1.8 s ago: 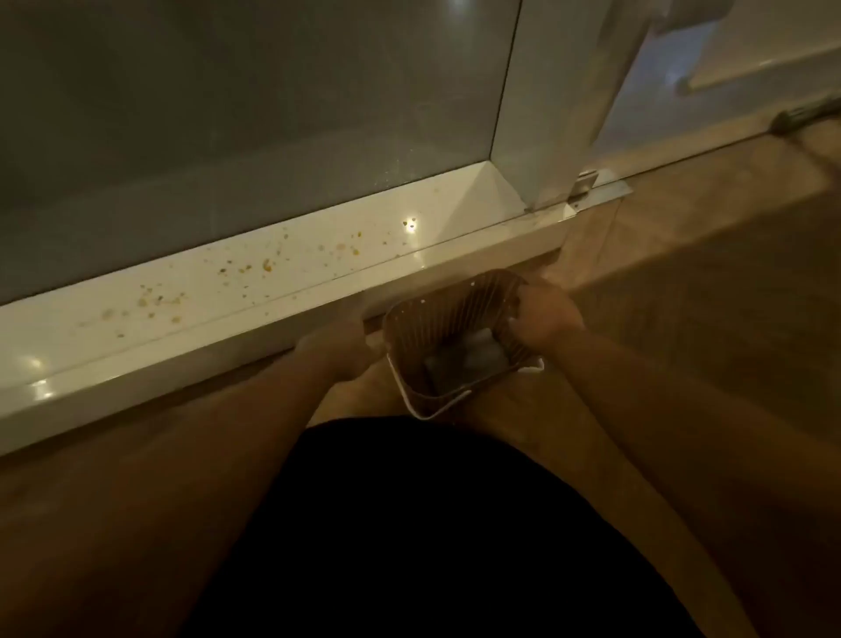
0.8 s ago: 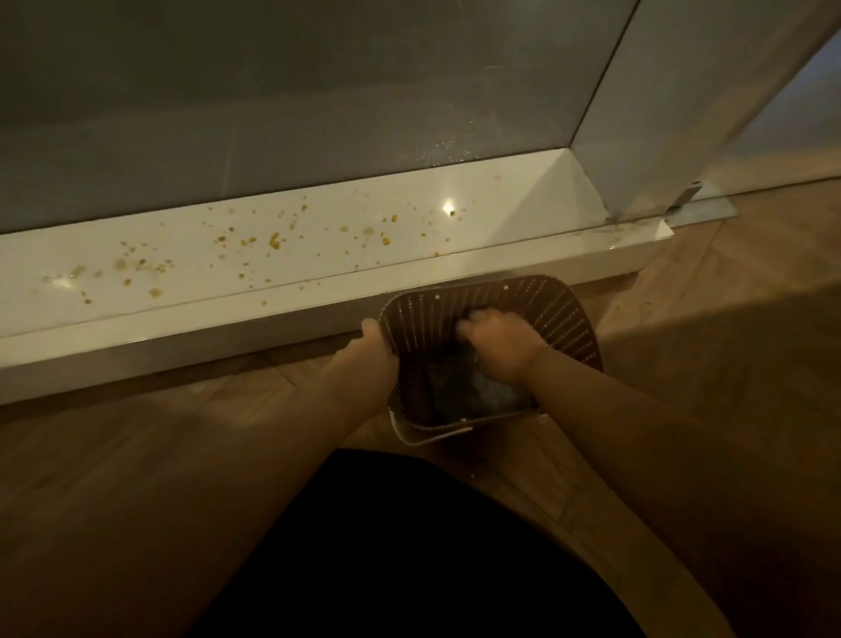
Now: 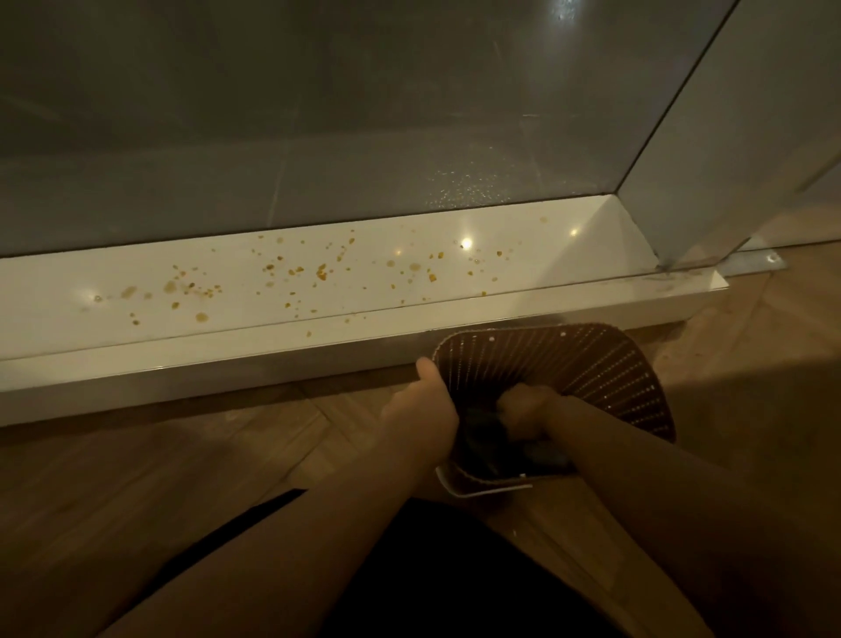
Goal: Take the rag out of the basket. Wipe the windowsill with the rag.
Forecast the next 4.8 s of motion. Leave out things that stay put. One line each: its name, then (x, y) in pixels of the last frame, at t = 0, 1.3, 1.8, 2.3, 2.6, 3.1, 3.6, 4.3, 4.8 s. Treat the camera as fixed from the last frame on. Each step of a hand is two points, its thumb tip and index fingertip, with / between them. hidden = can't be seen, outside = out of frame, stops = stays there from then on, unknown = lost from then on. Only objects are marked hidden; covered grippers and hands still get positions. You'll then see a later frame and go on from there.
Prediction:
brown plastic basket with white handles: (545, 401) (193, 436) (167, 441) (89, 463) stops
gray rag: (506, 441) (204, 364) (445, 265) (464, 256) (500, 235) (539, 255) (525, 252) (414, 276) (518, 233)
left hand: (439, 395)/(425, 367) (9, 431)/(26, 415) (15, 447)/(10, 430) (180, 340)/(158, 315) (270, 291)/(266, 283) (395, 334)/(377, 341) (390, 326)/(381, 331) (287, 357)/(279, 349) (247, 346)/(234, 364)
right hand: (503, 430)/(504, 418) (206, 395)/(190, 300) (448, 264)/(457, 230) (483, 263)/(482, 224) (513, 239)/(519, 206) (529, 269)/(563, 238) (523, 269)/(527, 241) (421, 297)/(418, 260) (522, 250)/(522, 221)

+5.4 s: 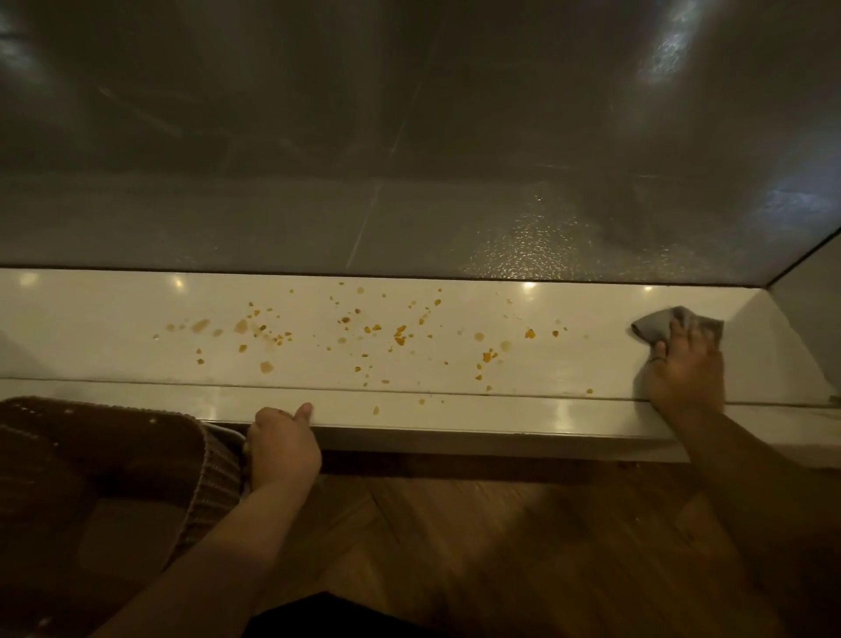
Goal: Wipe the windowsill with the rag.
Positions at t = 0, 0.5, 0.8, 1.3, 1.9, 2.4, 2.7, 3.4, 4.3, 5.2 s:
gray rag: (674, 328) (552, 354) (557, 341) (687, 316) (598, 307) (492, 325) (513, 313) (593, 351) (482, 347) (485, 373)
left hand: (303, 401)/(289, 428) (338, 418)/(288, 398) (397, 432)/(310, 390) (398, 420)/(314, 395) (399, 419)/(315, 392) (399, 419)/(315, 392) (400, 419)/(314, 394) (400, 420)/(314, 392) (377, 399)/(324, 366) (475, 379)/(489, 326)
right hand: (660, 344)/(678, 326) (548, 381)/(562, 334) (575, 361)/(568, 321) (689, 323)/(694, 305) (601, 330)/(592, 290) (509, 350)/(491, 310) (543, 332)/(510, 289) (596, 384)/(595, 341) (500, 373)/(493, 326) (485, 385)/(490, 348)

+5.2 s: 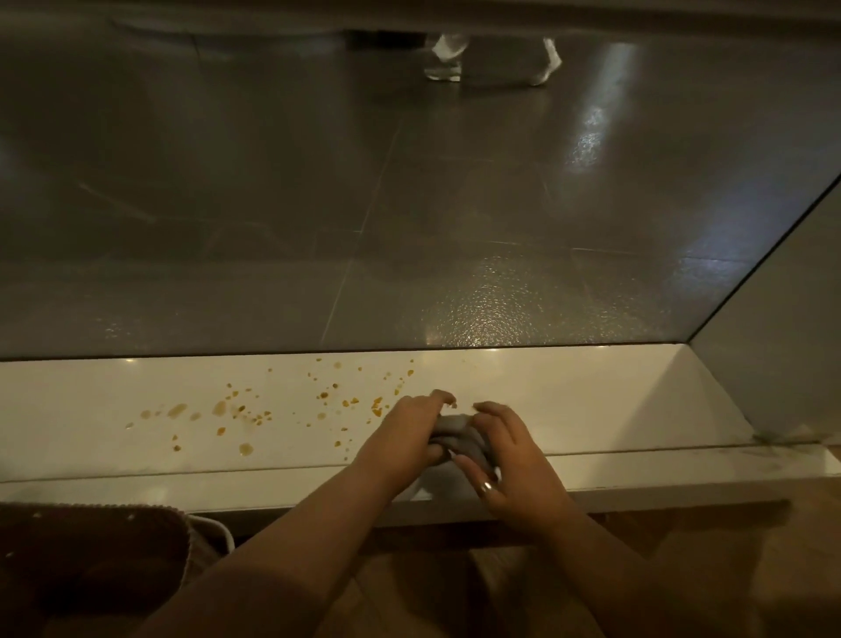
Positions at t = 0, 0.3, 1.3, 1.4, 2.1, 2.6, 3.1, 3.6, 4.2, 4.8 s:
gray rag: (459, 439) (449, 392) (470, 363) (466, 367) (440, 418) (503, 402) (486, 411) (428, 436) (470, 455) (429, 460)
left hand: (450, 446)/(458, 395) (421, 376)/(438, 358) (468, 375)/(485, 365) (459, 380)/(479, 369) (403, 402)/(442, 404) (474, 384)/(503, 377) (496, 419)/(507, 410) (416, 431)/(434, 427) (479, 466)/(491, 455) (430, 472)/(441, 461)
right hand: (459, 451)/(461, 416) (533, 446)/(567, 418) (539, 450)/(557, 413) (533, 442)/(557, 414) (527, 447)/(551, 420) stops

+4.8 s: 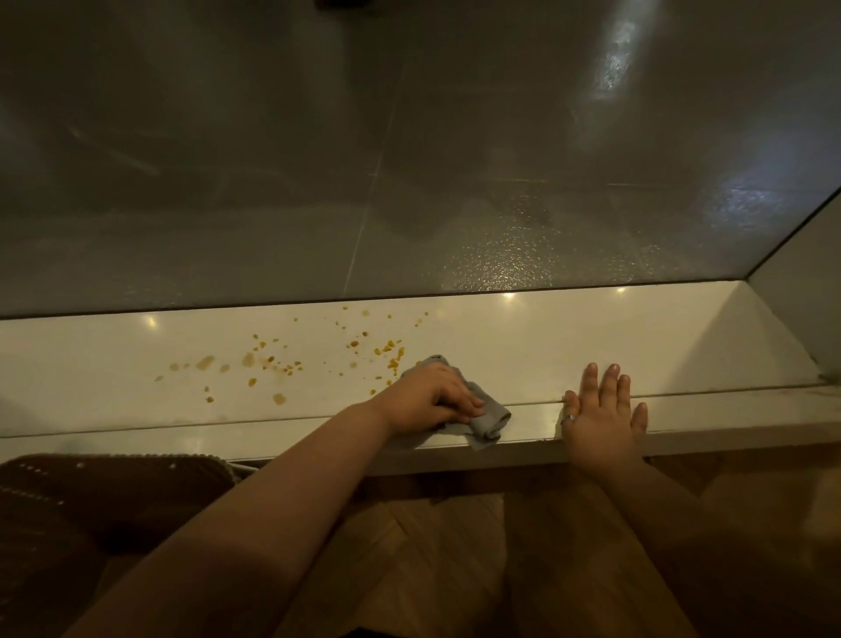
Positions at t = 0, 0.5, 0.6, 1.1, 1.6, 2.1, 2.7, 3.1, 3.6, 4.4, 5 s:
gray rag: (470, 406) (434, 409) (439, 412) (464, 391) (452, 370) (501, 307) (491, 322) (438, 341) (450, 321) (363, 341) (347, 309)
left hand: (473, 418)/(483, 407) (431, 415)/(442, 405) (428, 410)/(444, 404) (456, 389)/(467, 378) (455, 375)/(430, 350) (287, 404)/(229, 399) (309, 413)/(186, 429) (318, 417)/(187, 429) stops
right hand: (576, 393)/(597, 363) (571, 392)/(594, 362) (572, 393)/(595, 363) (452, 410)/(459, 319) (489, 385)/(456, 332) (511, 321)/(526, 298) (495, 349)/(487, 314) (452, 371)/(428, 332) (470, 327)/(447, 296) (390, 354)/(358, 333) (367, 303)/(335, 295)

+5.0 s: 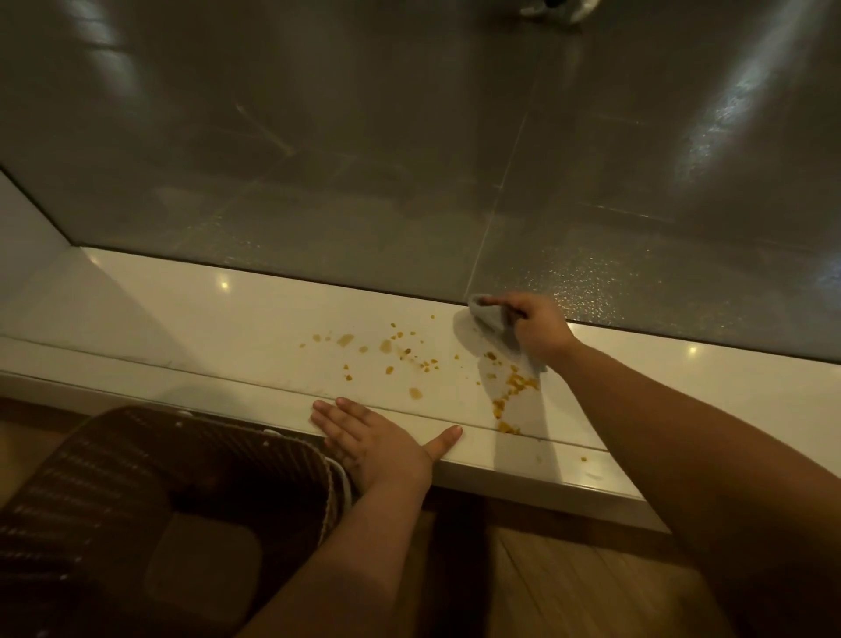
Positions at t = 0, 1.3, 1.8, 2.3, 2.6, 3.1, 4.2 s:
gray rag: (494, 317) (478, 308) (520, 405) (453, 314) (347, 303) (296, 321) (384, 340)
left hand: (458, 422)/(330, 399) (459, 421)/(327, 398) (532, 417)/(493, 343) (430, 329)/(440, 285) (337, 328)/(337, 288) (305, 337)/(308, 322) (384, 364)/(388, 333)
right hand: (517, 316)/(484, 301) (507, 310)/(467, 296) (534, 408)/(517, 388) (587, 439)/(593, 376) (623, 433)/(640, 393) (650, 458)/(650, 404) (689, 434)/(700, 396)

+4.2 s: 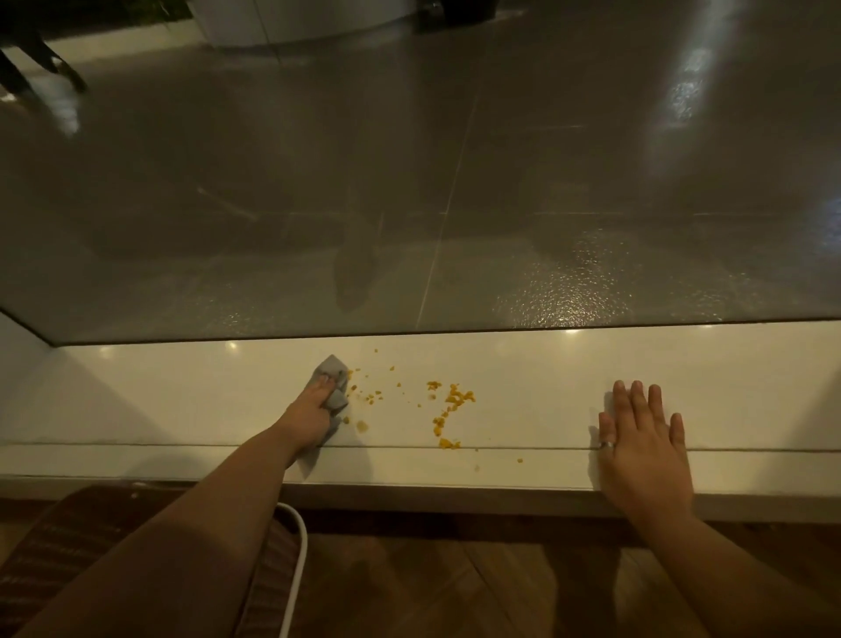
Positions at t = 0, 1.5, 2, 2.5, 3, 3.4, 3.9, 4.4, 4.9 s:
gray rag: (330, 383) (347, 405) (292, 370) (309, 414) (375, 415) (362, 402) (324, 344) (334, 358) (340, 364)
left hand: (331, 405)/(335, 375) (348, 448)/(343, 393) (295, 392)/(297, 363) (317, 431)/(307, 431) (382, 436)/(376, 438) (344, 415)/(351, 388) (314, 357)/(323, 326) (323, 327)/(340, 344) (339, 359)/(349, 341)

